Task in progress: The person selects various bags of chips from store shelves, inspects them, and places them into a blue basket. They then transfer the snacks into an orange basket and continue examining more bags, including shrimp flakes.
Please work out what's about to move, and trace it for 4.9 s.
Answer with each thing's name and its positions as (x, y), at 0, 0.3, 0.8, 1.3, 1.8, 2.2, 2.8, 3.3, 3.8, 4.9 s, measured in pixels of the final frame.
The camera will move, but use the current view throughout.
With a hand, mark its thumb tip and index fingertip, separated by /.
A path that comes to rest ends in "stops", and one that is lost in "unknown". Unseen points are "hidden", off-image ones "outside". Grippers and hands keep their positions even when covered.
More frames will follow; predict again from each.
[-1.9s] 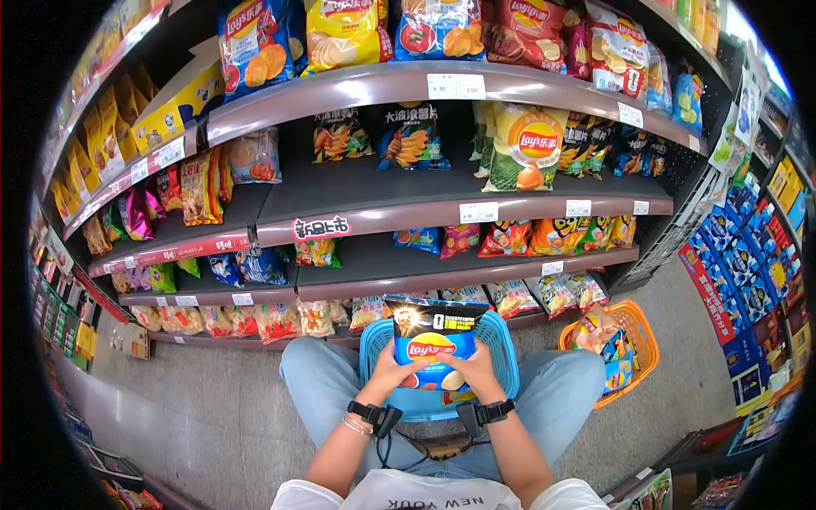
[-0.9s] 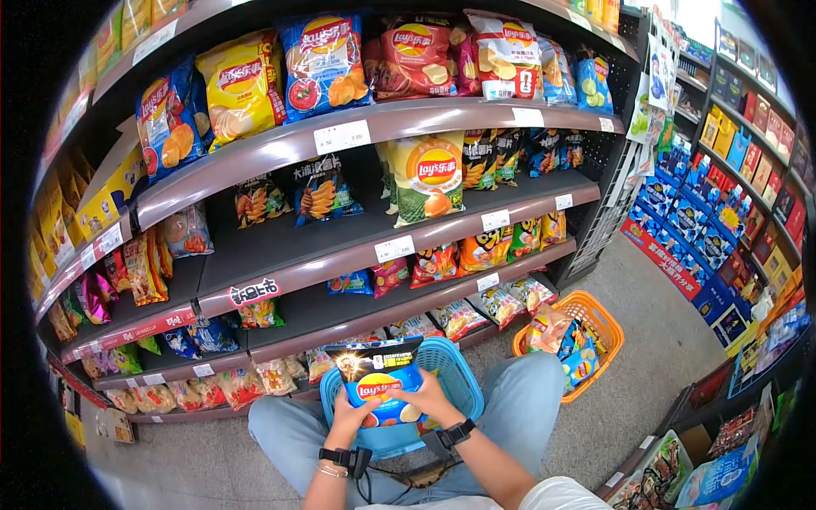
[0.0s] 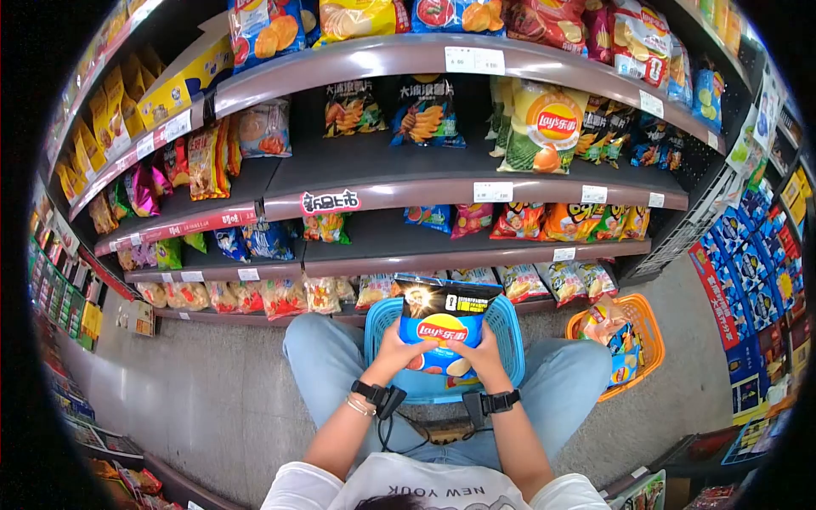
blue Lay's chip bag with black top: (442, 326) (444, 327) (443, 326) (444, 322) (365, 196) (373, 52) (421, 82) (445, 100) (445, 101) outside
blue Lay's chip bag with white label: (265, 25) (265, 25) (265, 25) (265, 25) (265, 25) (265, 25) (265, 25) (268, 11) (244, 17) (139, 88)
left hand: (436, 343)/(426, 320) (436, 344)/(424, 318) (423, 330)/(426, 322) (433, 341)/(424, 310) (350, 229)/(330, 192) (328, 141)/(293, 96) (285, 53)/(255, 43) (286, 15)/(226, 10) (258, 14)/(209, 23) (140, 97)/(111, 115)
right hand: (448, 342)/(460, 318) (450, 339)/(460, 320) (452, 334)/(463, 314) (449, 340)/(467, 312) (393, 260)/(408, 216) (390, 107)/(408, 90) (436, 142)/(453, 121) (462, 158)/(475, 137) (457, 155)/(469, 139) (281, 20)/(308, 9)

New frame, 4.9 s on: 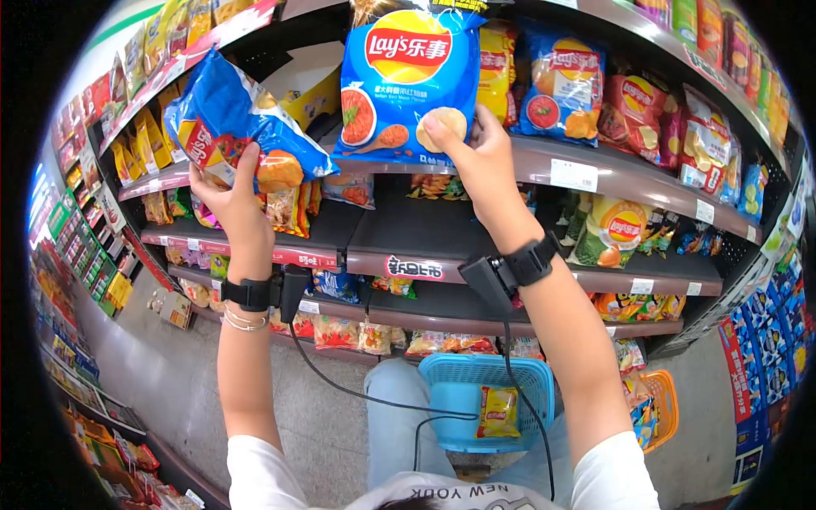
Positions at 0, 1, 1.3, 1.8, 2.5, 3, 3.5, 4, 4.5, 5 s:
blue Lay's chip bag with black top: (408, 66) (362, 53) (374, 75) (365, 79) (353, 85) stops
blue Lay's chip bag with white label: (242, 127) (230, 150) (271, 134) (380, 94) (598, 88) (583, 84) (591, 104) hidden hidden hidden
left hand: (251, 146)/(206, 147) (234, 170)/(194, 168) (278, 157)/(228, 149) (395, 117)/(320, 97) (569, 130)/(540, 81) (563, 128)/(532, 94) (541, 169)/(523, 140) (469, 395)/(469, 391) (478, 408)/(476, 408) (488, 412)/(480, 414)
right hand: (428, 122)/(445, 104) (367, 78)/(393, 63) (375, 99)/(411, 84) (394, 160)/(429, 98) (609, 129)/(619, 103) (591, 134)/(607, 107) (612, 186)/(632, 173) (500, 407)/(498, 405) (509, 411)/(507, 413) (499, 427)/(506, 423)

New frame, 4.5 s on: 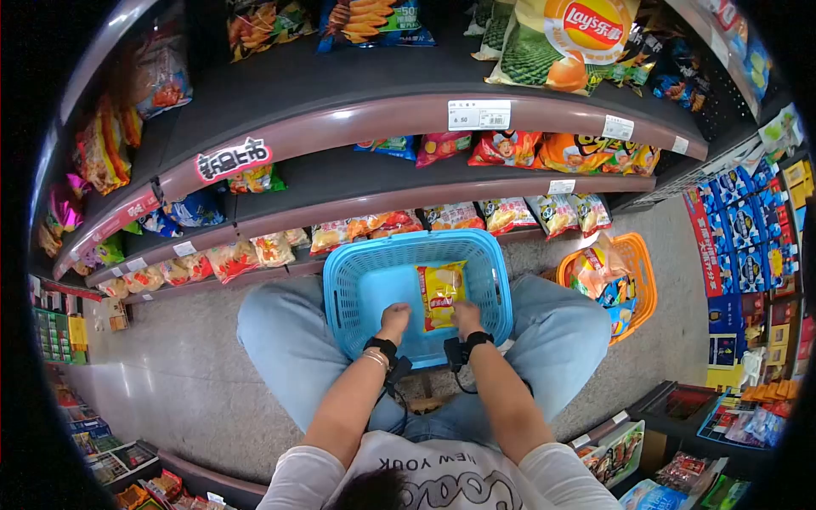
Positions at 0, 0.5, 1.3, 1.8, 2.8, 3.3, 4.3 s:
yellow Lay's chip bag: (442, 295) (442, 298) (437, 291) (440, 289) (432, 299) (434, 315) (437, 313)
left hand: (410, 308)/(410, 306) (427, 304)/(420, 306) (439, 307)/(438, 307) (434, 300)/(431, 296) (428, 303)/(419, 297) (431, 341)/(418, 294) (434, 334)/(424, 296)
right hand: (451, 301)/(451, 302) (448, 313)/(456, 306) (440, 298)/(441, 305) (437, 287)/(453, 285) (450, 300)/(446, 296) (439, 332)/(449, 294) unknown

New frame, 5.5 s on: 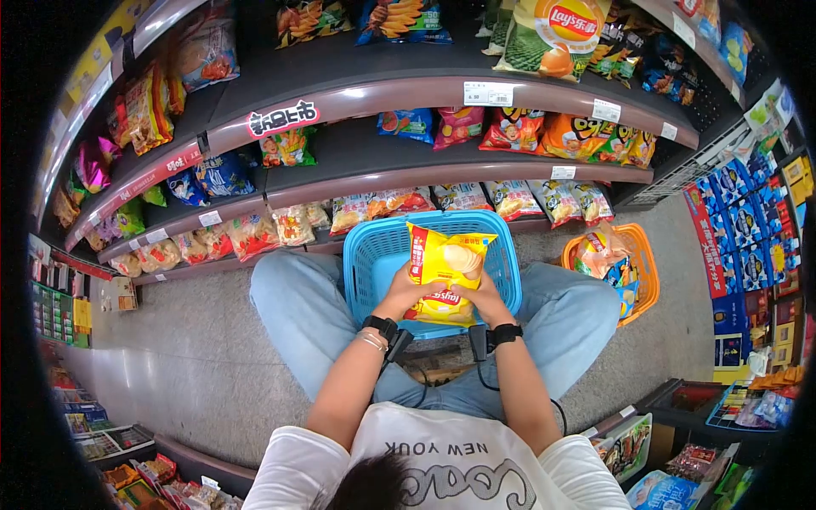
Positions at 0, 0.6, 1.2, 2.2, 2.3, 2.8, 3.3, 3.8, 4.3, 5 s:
yellow Lay's chip bag: (446, 274) (448, 274) (452, 252) (443, 284) (442, 275) (441, 258) (391, 170) hidden hidden hidden
left hand: (446, 289)/(436, 260) (447, 288)/(438, 260) (444, 280)/(444, 270) (426, 286)/(426, 260) (427, 268)/(422, 243) (446, 282)/(434, 243) (397, 237)/(357, 165) unknown
right hand: (451, 287)/(458, 261) (453, 286)/(461, 257) (468, 273)/(470, 250) (451, 310)/(458, 269) (446, 301)/(452, 268) (458, 276)/(464, 251) (410, 224)/(421, 172) outside unknown

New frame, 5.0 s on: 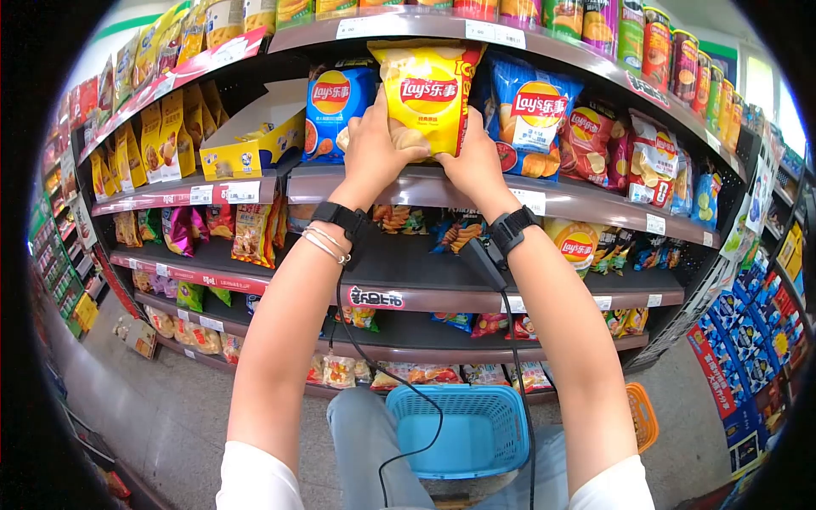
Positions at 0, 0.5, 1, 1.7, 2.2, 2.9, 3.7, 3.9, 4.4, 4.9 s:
yellow Lay's chip bag: (426, 98) (425, 107) (430, 110) (418, 141) stops
blue plastic basket: (458, 430) (458, 430) (458, 430) (458, 430) (459, 430) (461, 421) (452, 418) (401, 431) (243, 424) (261, 437)
left hand: (421, 151)/(386, 85) (414, 144)/(387, 102) (414, 146)/(389, 104) (422, 187)/(387, 153) (423, 402)/(401, 388) (399, 412)/(400, 406) (334, 411)/(344, 396) (254, 407)/(271, 393) (135, 386)/(148, 384) (193, 433)/(200, 435)
right hand: (439, 152)/(464, 110) (448, 151)/(462, 126) (451, 154)/(465, 135) (462, 200)/(481, 180) (510, 391)/(521, 386) (529, 422)/(528, 427) (574, 421)/(576, 406) (549, 428)/(551, 408) (339, 434)/(346, 408) (328, 444)/(331, 437)

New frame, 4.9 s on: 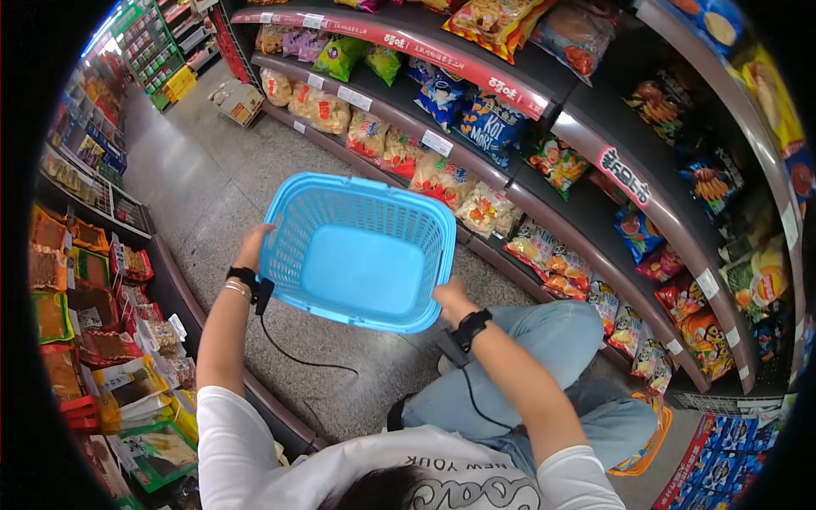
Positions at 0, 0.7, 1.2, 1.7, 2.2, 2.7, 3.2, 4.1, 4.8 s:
blue plastic basket: (358, 252) (359, 280) (379, 296) stops
orange plastic basket of snacks: (644, 436) (644, 436) (644, 436) (644, 436) (632, 437) (604, 443) (587, 439) (685, 474) (678, 416)
left hand: (271, 225)/(277, 228) (289, 236)/(289, 240) (486, 189)/(483, 183) (695, 442)/(692, 438) (662, 426)/(656, 424) (617, 417)/(610, 417) (592, 398)/(587, 403) (718, 447)/(714, 444) (697, 382)/(692, 372)
right hand: (430, 289)/(435, 281) (407, 315)/(421, 321) (576, 292)/(573, 272) outside/(689, 501) (599, 460)/(595, 459) (572, 453)/(560, 446) (600, 483)/(597, 488) outside (712, 488)/(713, 478)

